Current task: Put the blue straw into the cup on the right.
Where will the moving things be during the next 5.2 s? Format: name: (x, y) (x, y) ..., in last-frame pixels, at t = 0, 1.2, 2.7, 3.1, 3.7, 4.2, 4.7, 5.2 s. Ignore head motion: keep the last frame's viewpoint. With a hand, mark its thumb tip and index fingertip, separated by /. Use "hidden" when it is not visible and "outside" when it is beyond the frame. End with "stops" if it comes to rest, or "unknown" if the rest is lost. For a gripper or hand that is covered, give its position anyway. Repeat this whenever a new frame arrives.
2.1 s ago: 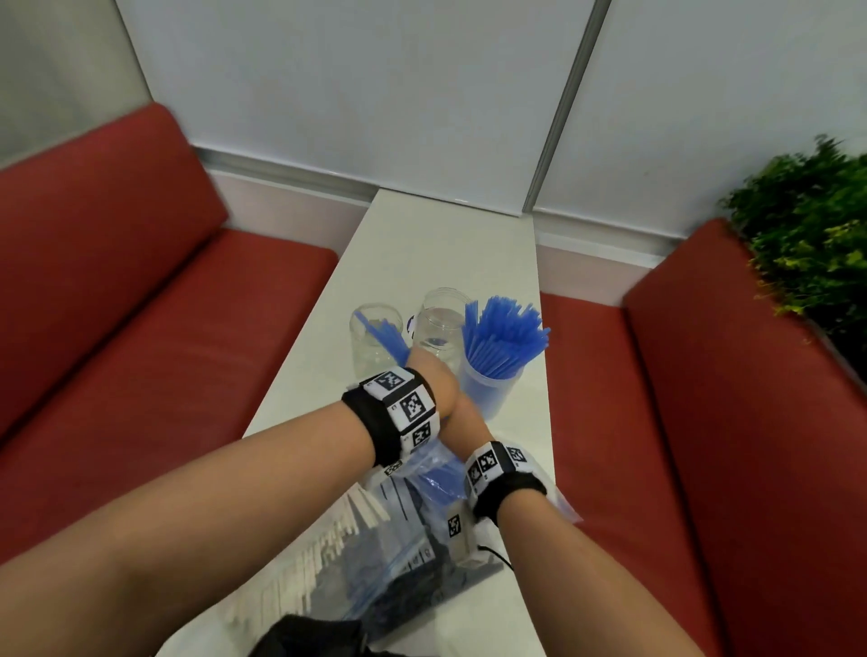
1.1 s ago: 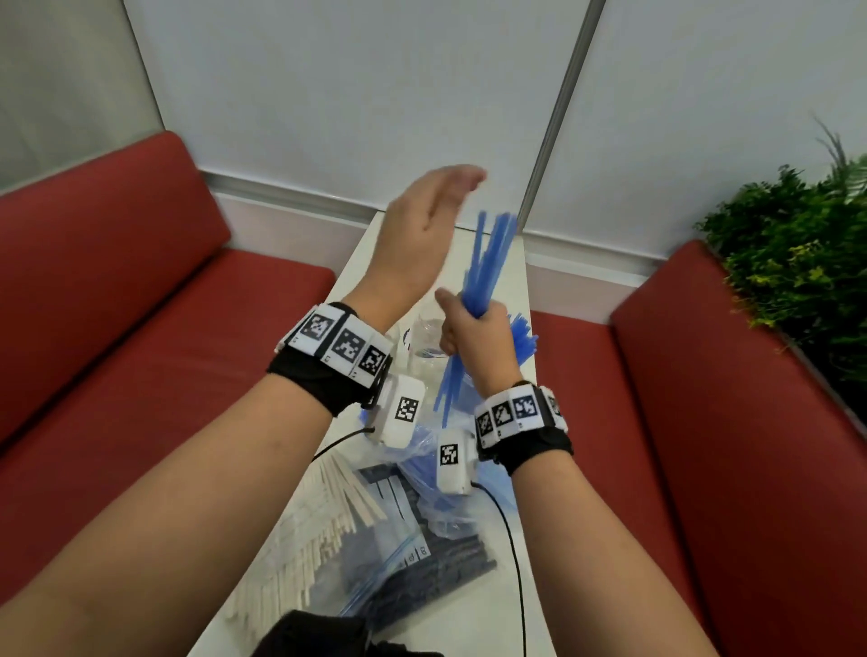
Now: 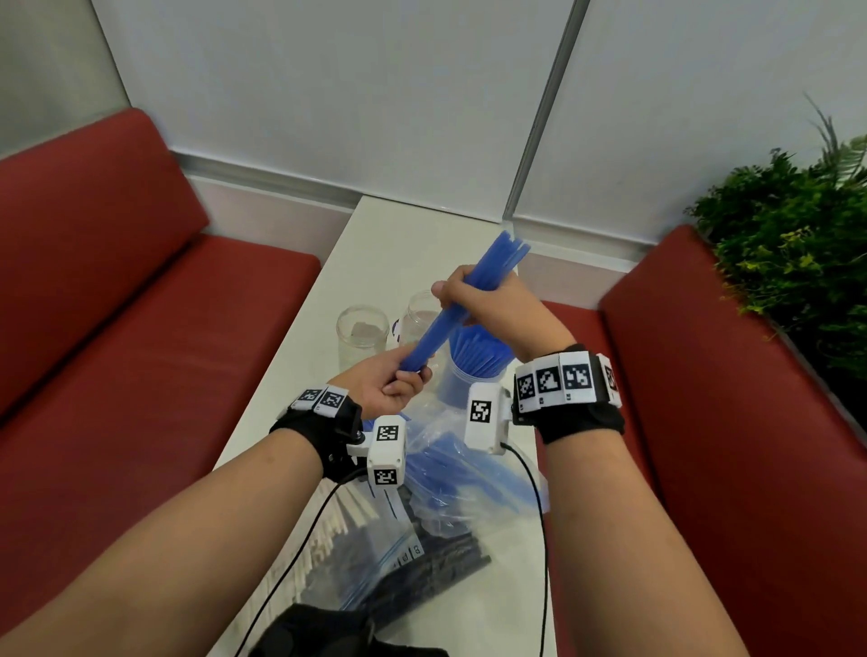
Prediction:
bunch of blue straws: (463, 301) (492, 329) hidden hidden hidden hidden hidden hidden
bunch of blue straws: hidden (421, 428) hidden (415, 304) (448, 343) (526, 249) (491, 293) (491, 293)
left hand: (426, 350)/(428, 363) (414, 432)/(421, 425) unknown
right hand: (438, 287)/(447, 304) (476, 326)/(480, 330) (410, 402)/(407, 374) (412, 368)/(416, 369) (416, 335)/(430, 362) (473, 226)/(488, 262) (445, 271)/(464, 289) (455, 258)/(479, 293)

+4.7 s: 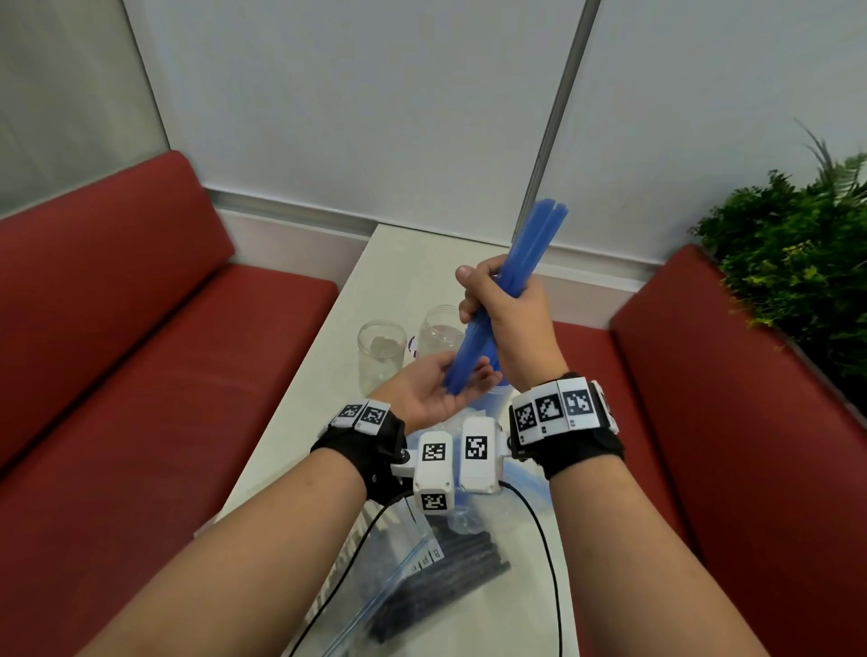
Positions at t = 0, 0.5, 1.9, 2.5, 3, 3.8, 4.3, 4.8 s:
bunch of blue straws: (504, 294) (504, 296) (507, 332) (505, 331) (496, 344) hidden hidden hidden
bunch of blue straws: hidden hidden hidden (410, 433) (412, 434) (408, 427) (402, 379) (462, 318)
left hand: (467, 356)/(489, 365) (460, 353)/(467, 367) (421, 439)/(425, 438) (420, 442)/(412, 447) (418, 440)/(412, 446) (424, 433)/(420, 437) (421, 403)/(415, 399) (528, 293)/(504, 294)
right hand: (463, 271)/(480, 286) (471, 261)/(493, 291) (497, 331)/(501, 337) (490, 332)/(494, 339) (488, 360)/(487, 355) (464, 345)/(487, 319) (449, 395)/(441, 363) (427, 364)/(435, 381)

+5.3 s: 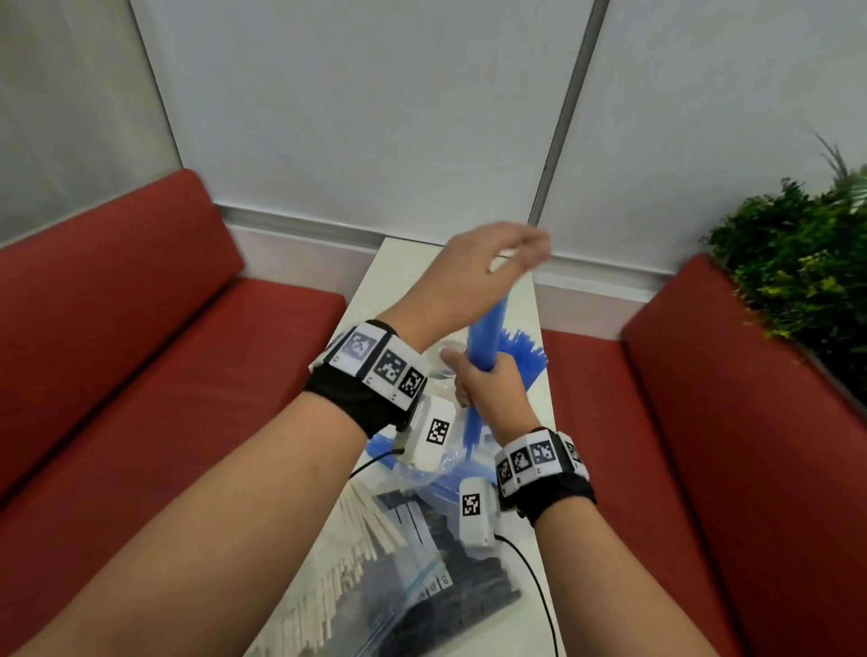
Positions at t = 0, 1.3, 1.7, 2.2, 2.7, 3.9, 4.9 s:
bunch of blue straws: (482, 348) (527, 330) (520, 339) (511, 342) hidden hidden hidden
bunch of blue straws: hidden hidden hidden (420, 461) (415, 452) (480, 370) (513, 320)
left hand: (543, 245)/(543, 251) (436, 402)/(443, 412) (444, 466)/(450, 456) (441, 465)/(441, 464) (437, 456)/(431, 459) (578, 269)/(541, 276) (482, 372)/(494, 392)
right hand: (446, 353)/(464, 373) (506, 332)/(508, 338) (508, 340)/(510, 344) (493, 338)/(507, 325) (489, 352)/(494, 320) (449, 398)/(467, 412) (482, 290)/(492, 326)

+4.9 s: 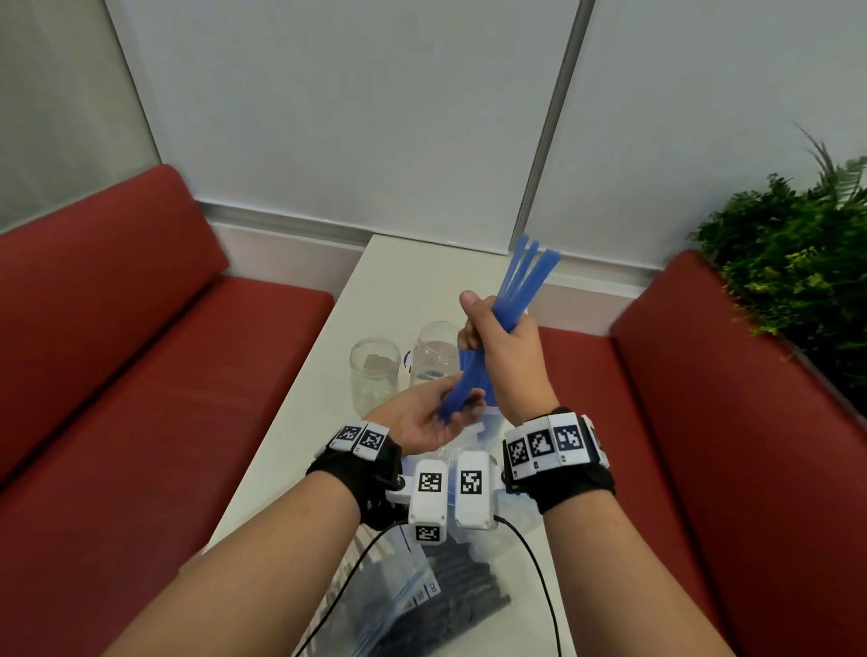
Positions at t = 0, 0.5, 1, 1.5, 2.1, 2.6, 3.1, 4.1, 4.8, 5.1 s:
bunch of blue straws: (499, 325) (494, 352) (499, 350) (495, 349) hidden hidden hidden hidden hidden hidden
bunch of blue straws: hidden hidden hidden hidden (396, 459) (388, 410) (436, 373) (499, 289) (497, 313) (483, 348)
clear plastic bag for blue straws: (481, 504) (481, 504) (481, 504) (481, 504) (481, 504) (491, 479) (498, 493) stops
left hand: (468, 377)/(480, 399) (433, 383)/(437, 399) (410, 462)/(419, 447) (410, 465)/(403, 469) (412, 462)/(407, 467) (398, 434)/(397, 425) (517, 273)/(463, 284) (458, 389)/(484, 420) (463, 371)/(468, 382) (435, 382)/(437, 388)
right hand: (465, 295)/(476, 333) (484, 344)/(483, 350) (494, 354)/(492, 358) (481, 351)/(486, 348) (475, 365)/(500, 334) (430, 437)/(424, 407) (411, 394)/(422, 412) (454, 267)/(468, 299) (467, 281)/(483, 317) (472, 329)/(478, 339)

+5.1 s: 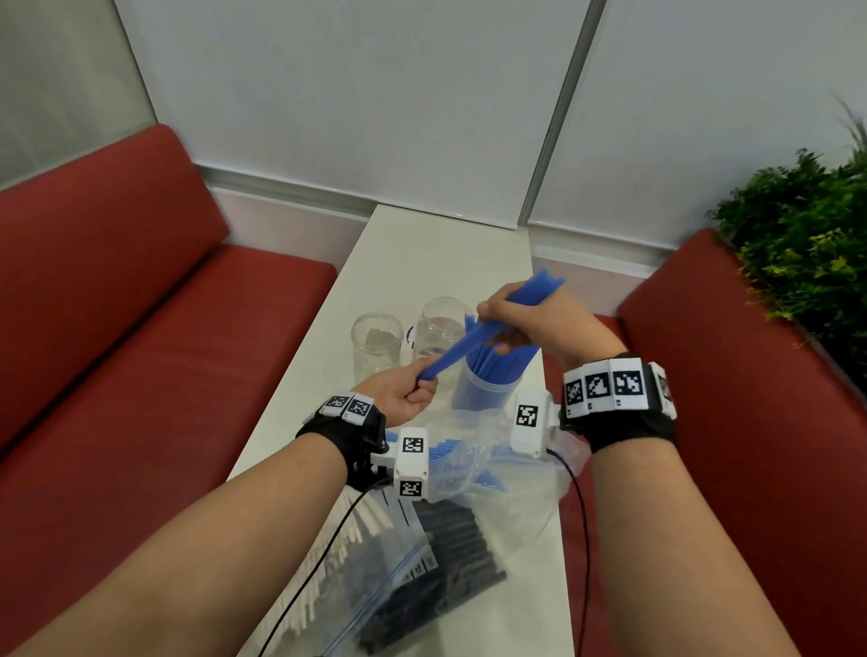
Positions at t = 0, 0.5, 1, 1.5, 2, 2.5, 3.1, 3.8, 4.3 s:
bunch of blue straws: (489, 326) (516, 324) (510, 317) (509, 316) (518, 316) (526, 307) hidden hidden hidden
left hand: (438, 360)/(441, 366) (436, 424)/(443, 418) (434, 447)/(439, 439) (443, 449)/(436, 447) (461, 389)/(468, 385) (483, 380)/(482, 379) (478, 386)/(479, 388) (470, 389)/(470, 394) (452, 399)/(483, 390)
right hand: (479, 306)/(484, 318) (514, 314)/(518, 318) (507, 312)/(508, 315) (502, 327)/(498, 325) (508, 326)/(504, 325) (518, 312)/(514, 308) (498, 279)/(512, 249) (501, 308)/(532, 293) (497, 355)/(498, 316)

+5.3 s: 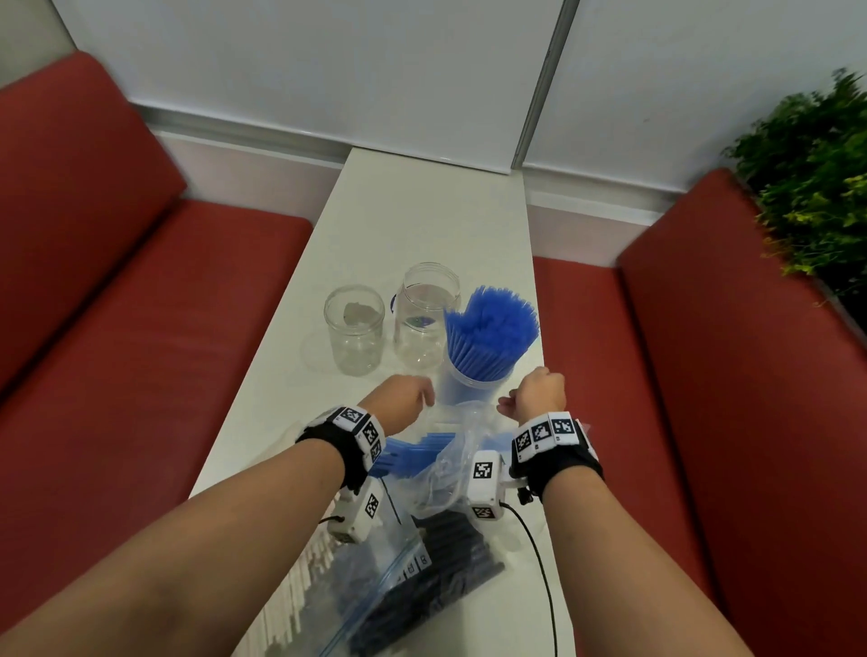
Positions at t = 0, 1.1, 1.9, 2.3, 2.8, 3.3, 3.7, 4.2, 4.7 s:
bunch of blue straws: (420, 455) hidden (503, 304) (505, 315) (524, 309) (511, 302) hidden hidden hidden
clear plastic bag for blue straws: (481, 463) (494, 454) (499, 476) (499, 476) (499, 476) (499, 476) (499, 476) (499, 476) (482, 448)
left hand: (411, 398)/(430, 403) (403, 370)/(389, 374) (457, 372)/(484, 395) (458, 358)/(461, 374) (457, 361)/(431, 342) (460, 363)/(458, 364) (461, 359)/(455, 367) (427, 400)/(439, 405) (432, 461)/(429, 427)
right hand: (537, 374)/(527, 379) (387, 414)/(384, 419) (459, 269)/(495, 308) (472, 279)/(492, 327) (504, 314)/(509, 321) (488, 288)/(507, 267) (466, 317)/(478, 289) (485, 304)/(500, 280) (438, 443)/(432, 437)

